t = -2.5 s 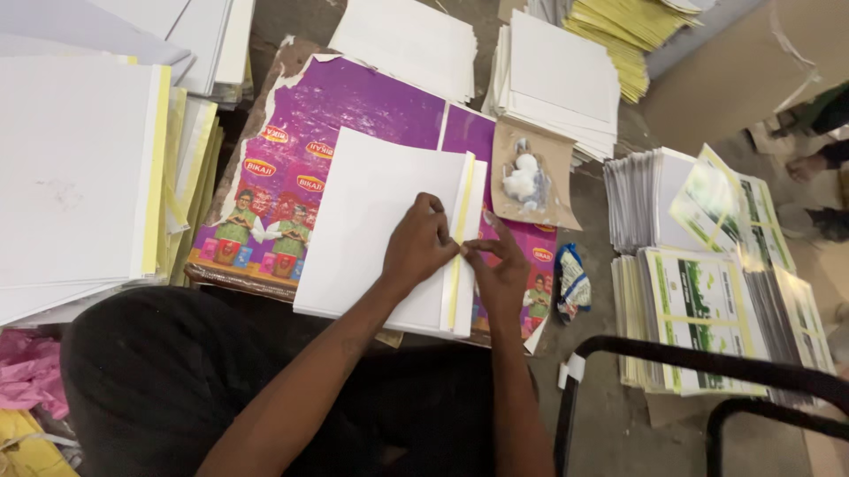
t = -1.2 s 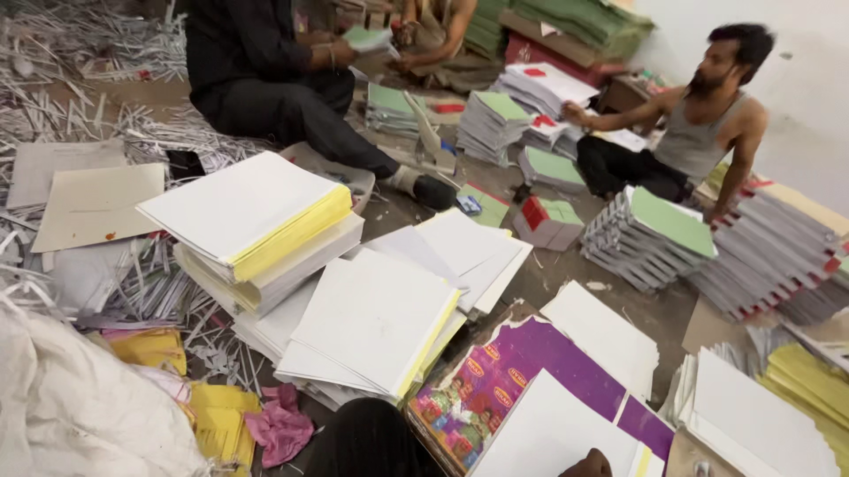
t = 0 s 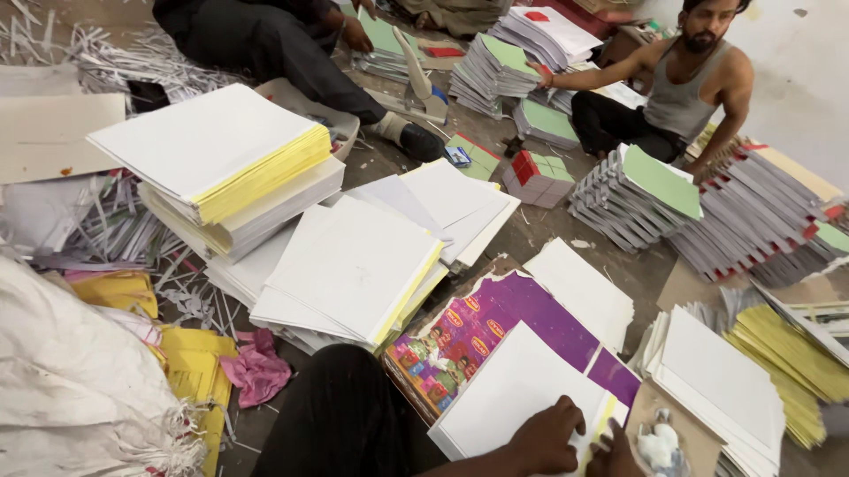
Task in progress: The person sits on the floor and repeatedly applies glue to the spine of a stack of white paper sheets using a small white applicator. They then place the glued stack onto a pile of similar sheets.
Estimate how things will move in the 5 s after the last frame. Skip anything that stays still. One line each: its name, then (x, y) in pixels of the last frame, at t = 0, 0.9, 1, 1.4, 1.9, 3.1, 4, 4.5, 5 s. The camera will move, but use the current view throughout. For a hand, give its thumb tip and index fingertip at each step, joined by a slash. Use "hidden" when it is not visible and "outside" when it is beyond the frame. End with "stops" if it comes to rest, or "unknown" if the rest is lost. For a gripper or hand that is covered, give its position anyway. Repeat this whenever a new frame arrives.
white folded sheet with yellow strip: (524, 408) (531, 417) (531, 416) (522, 426) (525, 430) (385, 292) stops
left hand: (571, 457)/(578, 433) (573, 432)/(582, 422) (572, 423)/(581, 417) (565, 410)/(573, 404) (563, 421)/(572, 414) (424, 309)/(428, 280) (495, 402)/(528, 393) (564, 456)/(579, 446) (558, 460)/(577, 448)
right hand: (597, 425)/(616, 406) (588, 437)/(634, 418) (593, 444)/(639, 424) (598, 444)/(626, 428) (584, 466)/(634, 447) outside outside (628, 434)/(623, 401) outside/(631, 447)

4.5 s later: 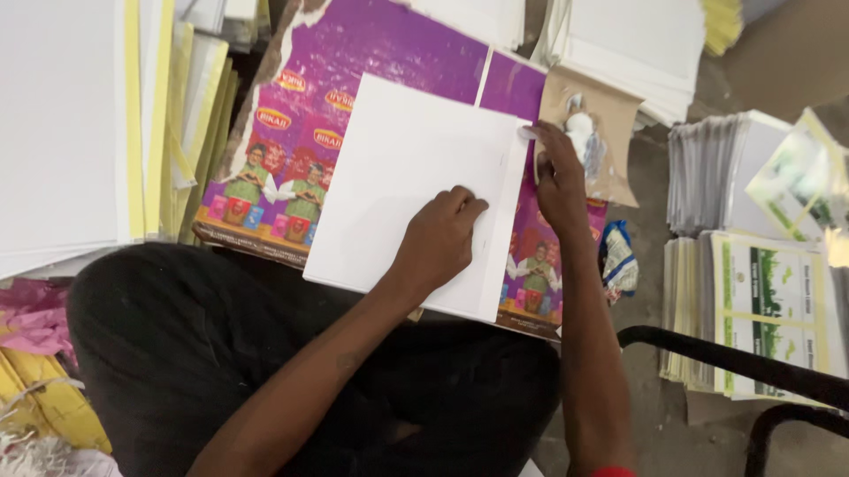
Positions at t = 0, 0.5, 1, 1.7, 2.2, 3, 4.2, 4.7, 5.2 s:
left hand: (468, 223)/(482, 206) (464, 228)/(482, 208) (465, 228)/(485, 203) (461, 226)/(483, 201) (459, 226)/(481, 204) (469, 221)/(474, 209) (470, 221)/(478, 211) (499, 218)/(472, 213) (487, 212)/(465, 201)
right hand: (541, 162)/(531, 127) (558, 218)/(543, 180) (536, 163)/(528, 142) (541, 164)/(520, 145) (514, 290)/(495, 248) (503, 267)/(540, 228) (495, 239)/(533, 215) (481, 239)/(530, 203) (493, 220)/(538, 184)

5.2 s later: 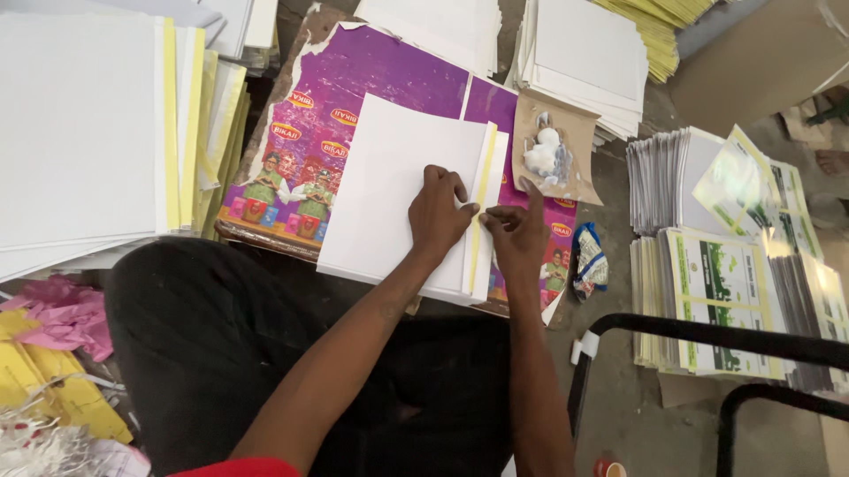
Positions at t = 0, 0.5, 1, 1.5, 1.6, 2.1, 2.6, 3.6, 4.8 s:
white folded sheet with yellow strip: (407, 193) (411, 196) (409, 193) (403, 196) (403, 195) (409, 193) (415, 200) (228, 145) (152, 115)
left hand: (480, 209)/(460, 200) (476, 209)/(462, 190) (470, 210)/(461, 197) (469, 208)/(458, 195) (469, 206)/(458, 194) (453, 193)/(459, 185) (447, 177)/(456, 171) (131, 140)/(89, 88) (319, 180)/(314, 149)
right hand: (486, 216)/(523, 182) (494, 135)/(513, 103) (473, 243)/(494, 197) (458, 294)/(508, 243) (471, 275)/(516, 235) (475, 259)/(507, 232) (475, 262)/(518, 222) (370, 268)/(419, 216) (608, 215)/(661, 213)

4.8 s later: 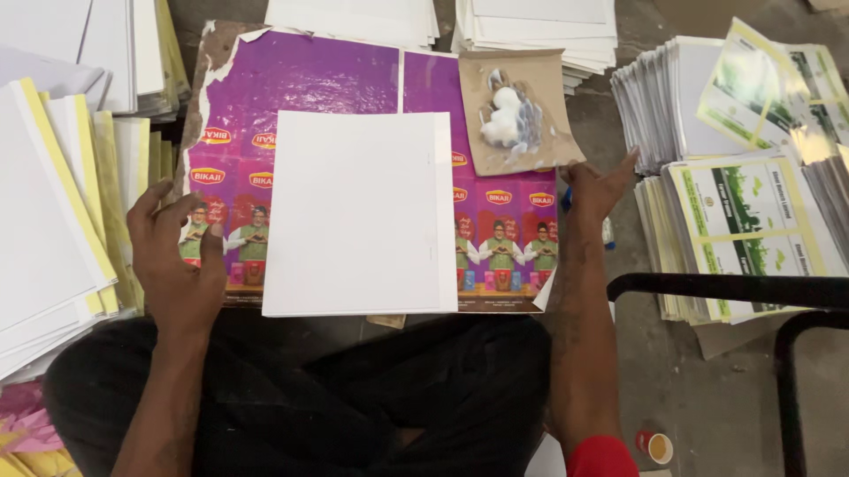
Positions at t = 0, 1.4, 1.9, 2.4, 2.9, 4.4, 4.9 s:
white folded sheet with yellow strip: (361, 212) (361, 212) (361, 212) (361, 212) (361, 212) (337, 212) (332, 210)
brown cardboard piece with white glue: (517, 113) (521, 164) stops
left hand: (217, 228)/(198, 198) (220, 233)/(208, 209) (273, 232)/(272, 207) (398, 207)/(402, 195) (396, 216)/(403, 194) (424, 218)/(408, 219) (414, 214)/(394, 209)
right hand: (577, 169)/(636, 152) (545, 207)/(528, 180) (524, 230)/(529, 206) (451, 132)/(445, 112) (447, 167)/(437, 158) (475, 269)/(484, 243) (422, 211)/(448, 162)

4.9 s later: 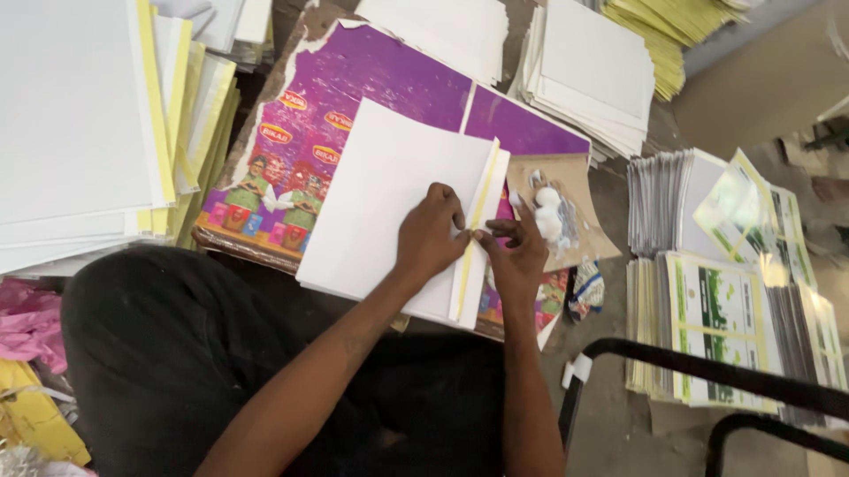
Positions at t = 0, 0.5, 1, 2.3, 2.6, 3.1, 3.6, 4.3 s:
white folded sheet with yellow strip: (402, 209) (399, 206) (400, 214) (403, 230) (419, 225) (421, 226) (402, 192) (87, 87)
left hand: (470, 234)/(453, 224) (463, 231)/(465, 210) (462, 239)/(462, 231) (350, 206)/(327, 188) (357, 207)/(341, 198) (350, 208)/(337, 197) (324, 173)/(322, 176) outside
right hand: (478, 233)/(515, 197) (489, 150)/(516, 118) (469, 263)/(485, 224) (458, 303)/(500, 272) (457, 302)/(494, 268) (460, 279)/(506, 249) (447, 270)/(498, 232) (452, 346)/(528, 309)

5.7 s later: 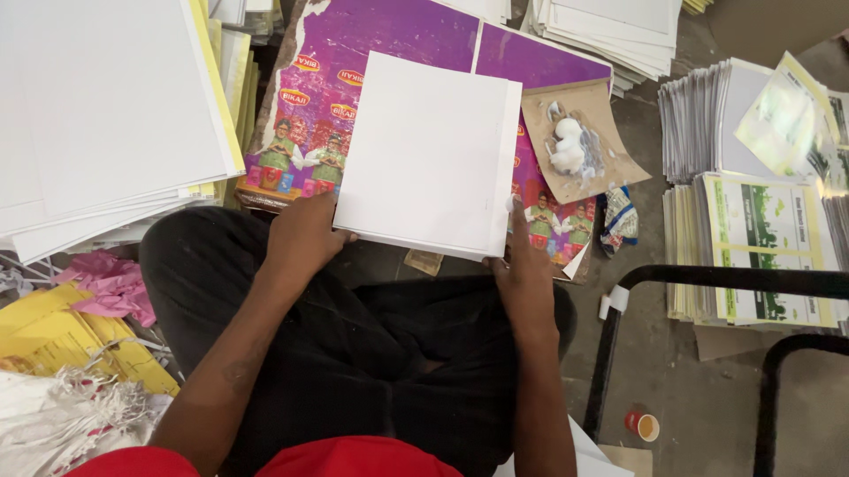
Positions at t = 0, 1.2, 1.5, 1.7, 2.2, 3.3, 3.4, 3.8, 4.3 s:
stack of white sheets: (431, 155) (415, 149) stops
left hand: (355, 239)/(332, 217) (470, 159)/(469, 147) (468, 163)/(469, 148) stops
right hand: (488, 259)/(523, 196) (519, 100)/(509, 79) (513, 129)/(502, 110) (532, 143)/(517, 123) (632, 179)/(615, 130) (586, 162)/(579, 113) (584, 165)/(578, 116) (582, 181)/(579, 131) (543, 147)/(515, 121)

